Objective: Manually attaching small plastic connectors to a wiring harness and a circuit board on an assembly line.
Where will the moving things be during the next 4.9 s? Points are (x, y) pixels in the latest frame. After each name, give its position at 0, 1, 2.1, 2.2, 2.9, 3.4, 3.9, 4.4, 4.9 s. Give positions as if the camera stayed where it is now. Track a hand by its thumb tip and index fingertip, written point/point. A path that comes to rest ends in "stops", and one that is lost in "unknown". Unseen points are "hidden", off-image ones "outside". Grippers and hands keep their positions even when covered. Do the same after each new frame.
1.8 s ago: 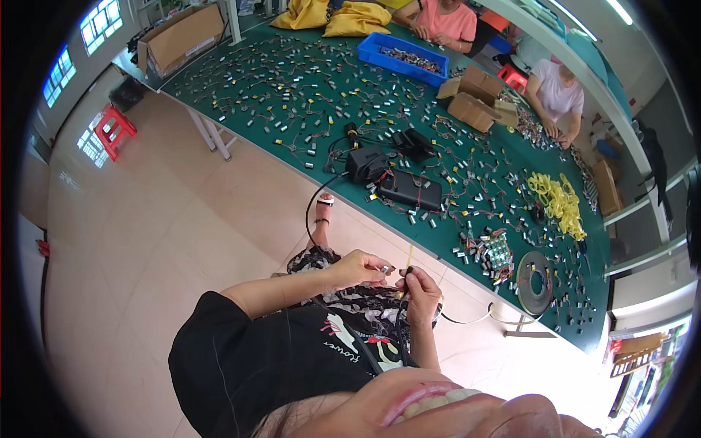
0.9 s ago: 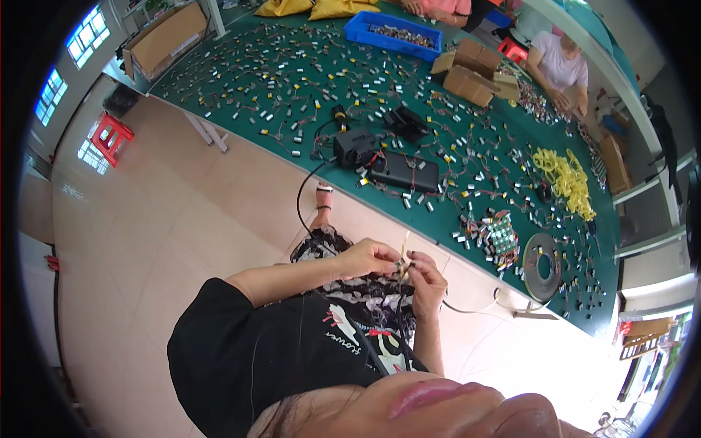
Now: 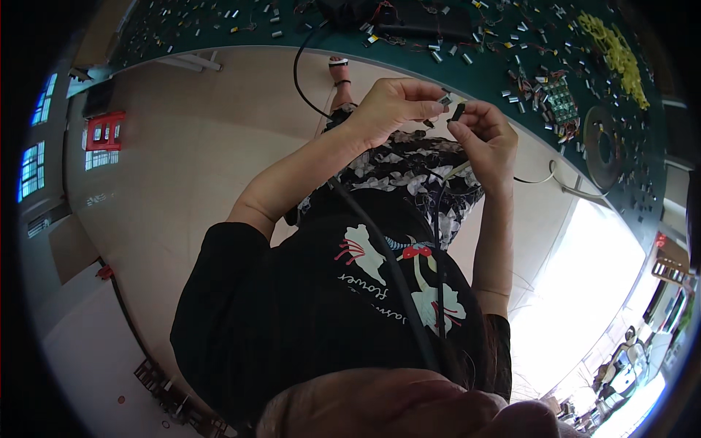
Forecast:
small silver wired component: (445, 101) (457, 99) (453, 106) (453, 105) (454, 109) (453, 116) (453, 116) (449, 129) (452, 128)
black tape strip with yellow backing: (458, 112) (465, 108) (460, 108) (460, 108) (456, 115) (456, 122) (457, 121) (452, 131) (455, 130)
left hand: (440, 106)/(446, 97) (454, 106)/(457, 95) (451, 114)/(453, 104) (451, 115)/(453, 104) (450, 110)/(453, 109) (449, 114)/(451, 114) (448, 115)/(451, 117) (442, 120)/(450, 124) (446, 140)/(452, 128)
right hand: (456, 125)/(465, 108) (469, 115)/(473, 113) (462, 112)/(463, 114) (462, 112)/(463, 114) (459, 122)/(463, 116) (463, 127)/(465, 123) (465, 126)/(468, 120) (457, 134)/(465, 121) (459, 136)/(471, 119)

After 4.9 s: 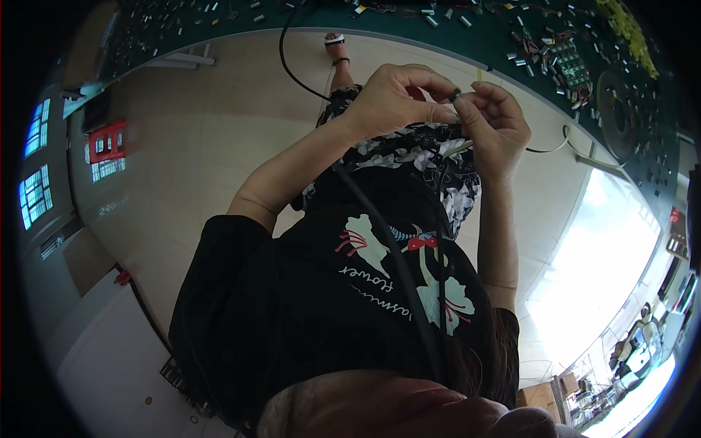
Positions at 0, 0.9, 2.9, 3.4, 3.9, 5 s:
left hand: (450, 110)/(455, 96) (448, 101)/(451, 89) (441, 96)/(446, 93) (443, 99)/(447, 94) (443, 107)/(449, 96) (445, 110)/(447, 102)
right hand: (463, 104)/(476, 86) (460, 108)/(477, 84) (459, 100)/(460, 96) (458, 101)/(462, 92) (458, 110)/(458, 106) (455, 115)/(456, 109)

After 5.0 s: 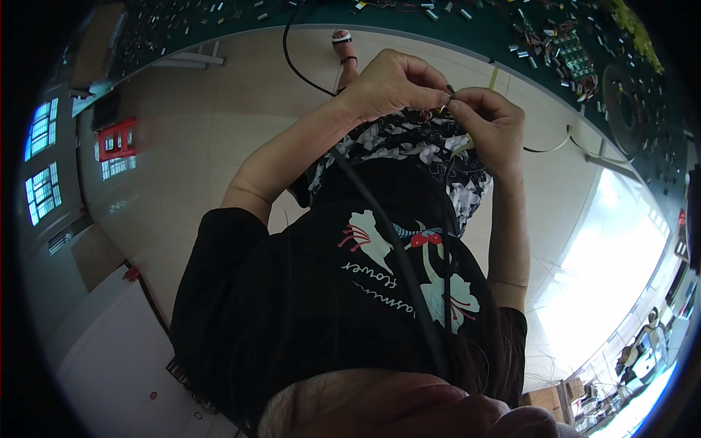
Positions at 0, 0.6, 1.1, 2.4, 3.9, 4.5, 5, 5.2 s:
small silver wired component: (450, 93) (449, 102) (444, 104) (458, 97) (645, 131) (625, 99) (626, 101) hidden
black tape strip with yellow backing: (455, 99) (468, 119) (468, 125) (477, 97) (499, 126) (507, 126) (506, 128) (515, 127)
left hand: (445, 101)/(447, 93) (444, 113)/(447, 104) (439, 110)/(445, 104) (452, 105)/(458, 98) (651, 138)/(651, 133) (630, 98)/(629, 94) (631, 102)/(632, 93) (644, 84)/(644, 82)
right hand: (456, 106)/(457, 100) (457, 118)/(457, 118) (454, 121)/(454, 121) (468, 110)/(482, 84) (497, 134)/(499, 125) (505, 130)/(508, 124) (503, 131)/(506, 124) (514, 133)/(516, 125)

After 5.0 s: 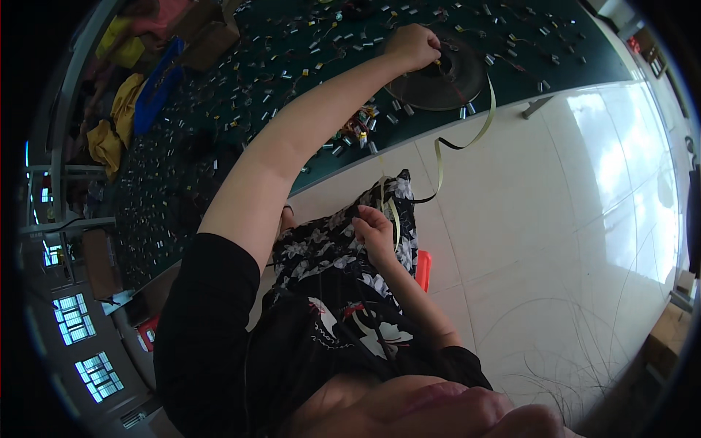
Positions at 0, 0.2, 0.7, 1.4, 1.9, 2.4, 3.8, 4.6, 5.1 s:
black tape strip with yellow backing: (359, 214) (359, 211) (347, 196) (378, 101) (372, 98) (328, 115) (322, 122) (324, 128) (328, 122)
small silver wired component: hidden hidden hidden (288, 129) (284, 133) (290, 130) (289, 129) (289, 109) (250, 121)
green circuit board with wires: (336, 112) (336, 112) (336, 112) (338, 111) (342, 111) (321, 110) (343, 107) stops
left hand: (441, 56)/(437, 46) (395, 40)/(400, 34) (255, 162)/(257, 155) (293, 138)/(290, 122) (286, 139)/(287, 128) (292, 134)/(295, 127) (287, 130)/(286, 122) (290, 108)/(286, 102) (246, 126)/(247, 118)
right hand: (357, 220)/(359, 210) (360, 217)/(361, 207) (348, 210)/(349, 187) (371, 119)/(384, 91) (361, 117)/(373, 88) (326, 131)/(324, 102) (318, 126)/(316, 109) (322, 133)/(318, 117) (325, 133)/(325, 112)

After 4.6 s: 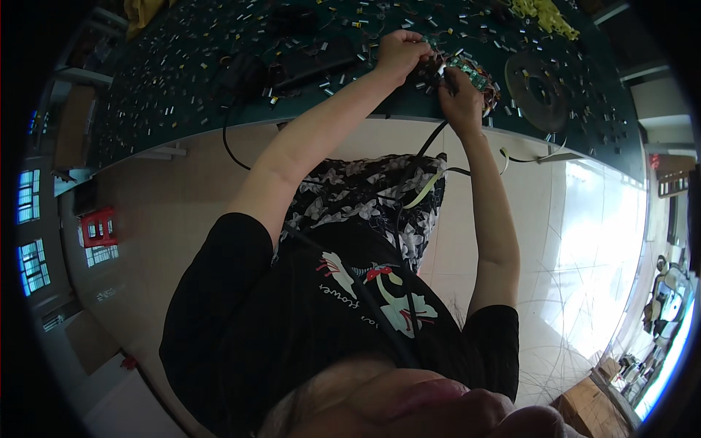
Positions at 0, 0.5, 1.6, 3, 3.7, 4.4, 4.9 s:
black tape strip with yellow backing: (450, 81) (455, 78) (429, 62) (419, 76) (418, 78) (422, 76) (438, 80)
small silver wired component: (427, 47) (413, 32) (402, 69) (398, 86) (396, 84) (394, 83) (352, 63)
left hand: (432, 46)/(426, 39) (410, 33)/(409, 27) (398, 76)/(396, 65) (391, 85)/(391, 79) (394, 91)/(392, 83) (388, 78)/(387, 76) (340, 50)/(347, 56)
right hand: (447, 83)/(450, 69) (447, 85)/(455, 70) (419, 76)/(431, 56) (404, 87)/(423, 64) (400, 89)/(421, 71) (401, 82)/(421, 66) (425, 86)/(440, 74)

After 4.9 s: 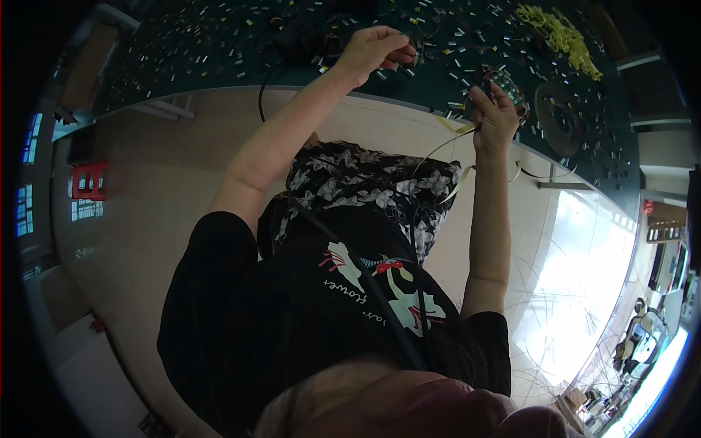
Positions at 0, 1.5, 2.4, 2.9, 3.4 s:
black tape strip with yellow backing: (486, 89) (446, 90) (444, 100) (431, 105) (424, 109)
small silver wired component: (414, 53) (414, 98) (422, 107) stops
left hand: (407, 38)/(410, 46) (402, 76)/(405, 81) (419, 115)/(417, 106) (415, 110)/(418, 104) (413, 113)/(415, 107)
right hand: (475, 91)/(487, 84) (433, 98)/(445, 86) (431, 104)/(445, 95) (440, 110)/(436, 104) (421, 118)/(430, 108)

